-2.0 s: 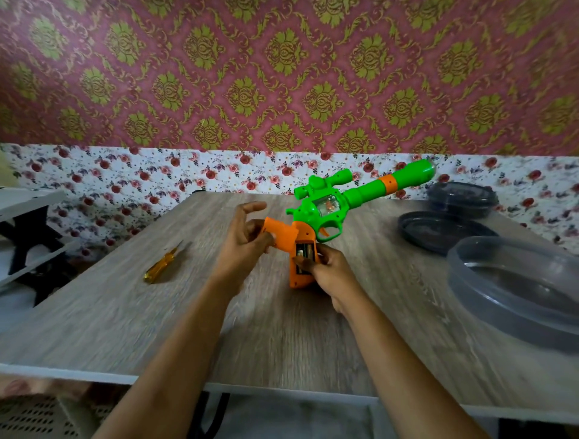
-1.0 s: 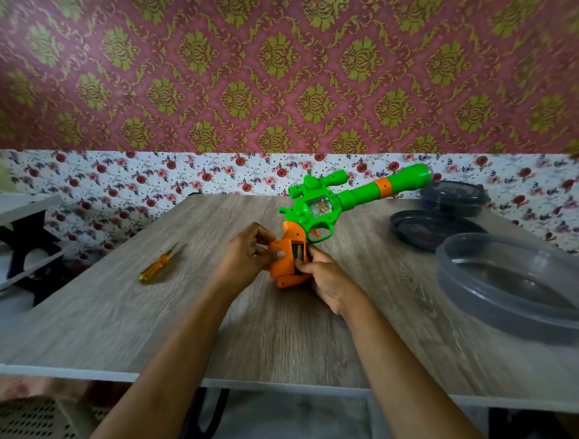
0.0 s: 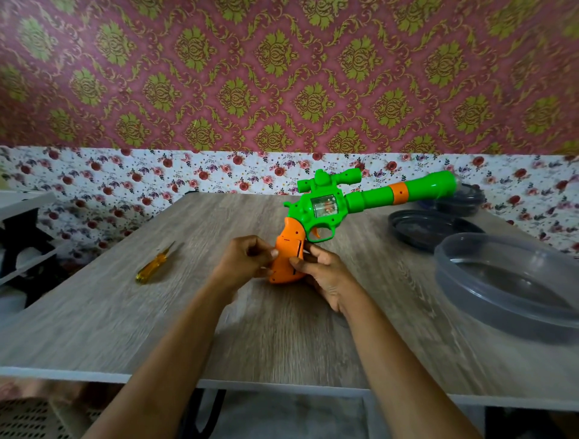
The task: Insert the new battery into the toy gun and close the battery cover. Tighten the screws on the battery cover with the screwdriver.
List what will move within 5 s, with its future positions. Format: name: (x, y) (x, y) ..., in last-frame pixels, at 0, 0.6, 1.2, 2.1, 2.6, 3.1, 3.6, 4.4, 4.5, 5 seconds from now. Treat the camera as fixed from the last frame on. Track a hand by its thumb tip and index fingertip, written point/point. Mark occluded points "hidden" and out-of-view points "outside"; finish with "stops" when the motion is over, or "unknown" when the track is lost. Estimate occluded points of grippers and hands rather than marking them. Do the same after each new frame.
green and orange toy gun: (333, 205) (326, 205) (338, 212) (332, 210) (332, 212) (331, 212) (324, 210) (327, 215) stops
yellow screwdriver: (155, 263) (155, 263) (155, 263) (155, 263) (155, 263) (155, 263) (155, 263) (155, 263) (167, 257) (220, 229)
left hand: (275, 251)/(273, 253) (283, 256)/(277, 253) (217, 242)/(223, 236) (235, 244)/(240, 242) (275, 242)/(276, 240) (281, 253)/(286, 249) (282, 259)/(277, 255) (180, 248)/(163, 246) (181, 248)/(154, 254) (215, 230)/(209, 222)
right hand: (288, 261)/(288, 244) (289, 259)/(287, 245) (295, 251)/(297, 243) stops

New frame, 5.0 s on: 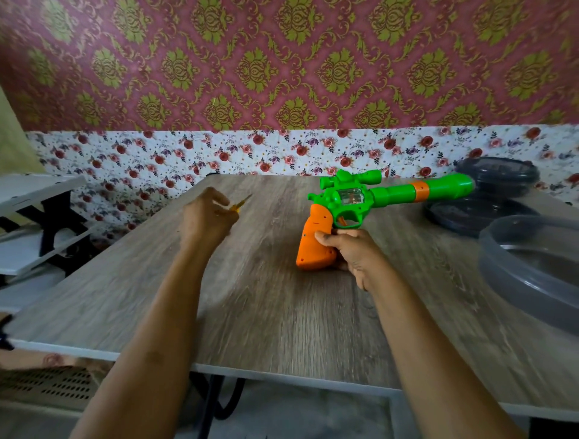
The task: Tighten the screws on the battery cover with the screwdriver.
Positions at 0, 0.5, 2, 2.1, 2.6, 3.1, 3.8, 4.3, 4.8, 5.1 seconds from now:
yellow screwdriver: (234, 208) (257, 186) hidden hidden hidden hidden hidden hidden hidden hidden
left hand: (233, 211)/(226, 203) (263, 185)/(250, 168) (286, 208)/(271, 181) (286, 209)/(271, 182) (289, 209)/(279, 183) (287, 210)/(277, 182) (285, 202)/(266, 180) (280, 201)/(276, 182) (280, 200)/(270, 176) (285, 202)/(282, 186)

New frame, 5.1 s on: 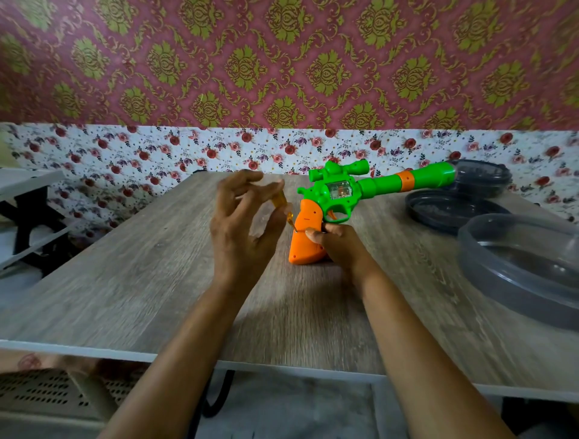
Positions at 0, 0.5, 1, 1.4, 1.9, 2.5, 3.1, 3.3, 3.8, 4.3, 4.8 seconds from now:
left hand: (278, 198)/(275, 183) (282, 200)/(271, 188) (275, 199)/(277, 182) (276, 198)/(275, 186) (280, 197)/(272, 174) (273, 198)/(263, 170) (271, 203)/(288, 176) (289, 202)/(283, 182) (285, 202)/(279, 186) (281, 199)/(280, 179) (283, 201)/(275, 184)

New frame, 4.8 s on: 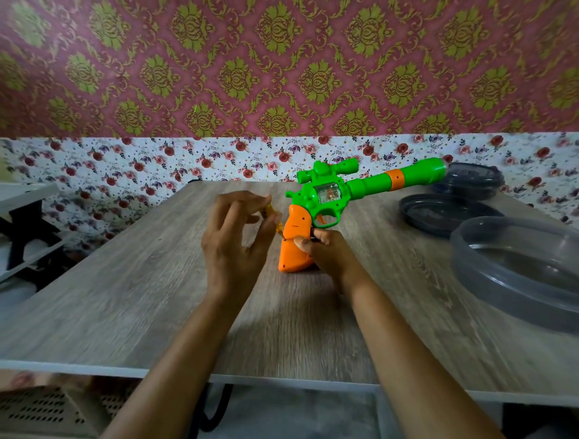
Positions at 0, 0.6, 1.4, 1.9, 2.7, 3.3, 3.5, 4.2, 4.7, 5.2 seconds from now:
left hand: (273, 210)/(265, 194) (271, 210)/(263, 192) (257, 212)/(267, 186) (263, 212)/(261, 183) (260, 207)/(267, 193) (264, 206)/(263, 187) (259, 206)/(262, 185) (262, 207)/(262, 176) (252, 208)/(259, 177) (259, 209)/(266, 183)

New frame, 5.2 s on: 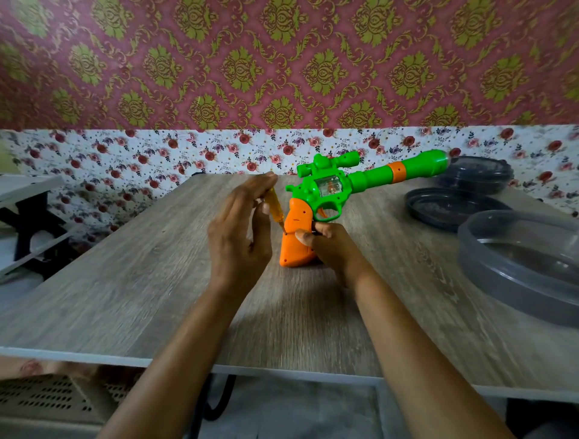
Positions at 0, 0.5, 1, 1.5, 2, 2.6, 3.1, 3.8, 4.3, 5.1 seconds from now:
left hand: (262, 200)/(270, 174) (263, 199)/(266, 179) (261, 196)/(265, 169) (256, 199)/(263, 171) (255, 197)/(261, 173) (268, 197)/(266, 177) (274, 198)/(262, 181) (260, 194)/(256, 181) (259, 196)/(262, 180) (263, 196)/(268, 181)

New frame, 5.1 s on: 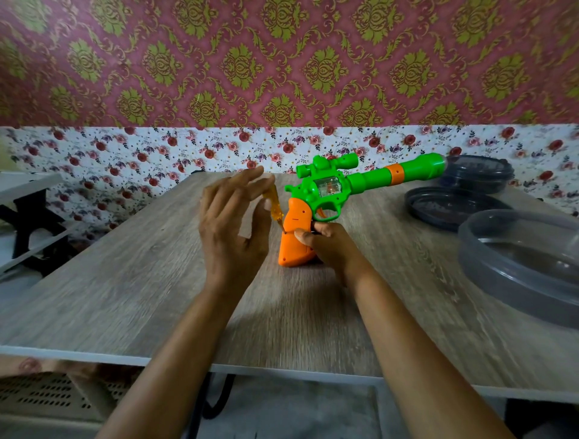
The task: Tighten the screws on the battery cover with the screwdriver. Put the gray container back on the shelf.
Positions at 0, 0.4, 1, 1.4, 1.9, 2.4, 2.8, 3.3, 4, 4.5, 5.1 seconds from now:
green and orange toy gun: (336, 186) (335, 185) (329, 186) (295, 199) (283, 213) (278, 220) (280, 218) (234, 215) (190, 207) stops
orange battery cover: (294, 243) (293, 243) (289, 244) (277, 259) (278, 266) (274, 272) (277, 269) (227, 265) (180, 252) (170, 249) (170, 249)
yellow screwdriver: (273, 203) (271, 208) (231, 188) (202, 277) (251, 234) (256, 229) (263, 230) (213, 226) (159, 216) (290, 202) (430, 218)
translucent gray container: (523, 262) (523, 262) (523, 262) (523, 262) (523, 262) (523, 262) (523, 262) (523, 262) (523, 262) (523, 262) outside
left hand: (263, 195)/(268, 179) (264, 195)/(263, 164) (242, 188)/(227, 161) (262, 214)/(248, 197) (266, 228)/(258, 224) (276, 237)/(259, 214) (280, 237)/(270, 215) (226, 235)/(217, 225) (172, 215)/(163, 212) (285, 205)/(296, 207) (431, 225)/(434, 204)
right hand: (297, 232)/(292, 228) (296, 231)/(292, 228) (290, 234)/(286, 234) (272, 240)/(266, 238) (271, 246)/(270, 250) (298, 249)/(300, 228) (297, 259)/(300, 238) (237, 253)/(237, 218) (205, 242)/(205, 217) (387, 229)/(391, 202) outside

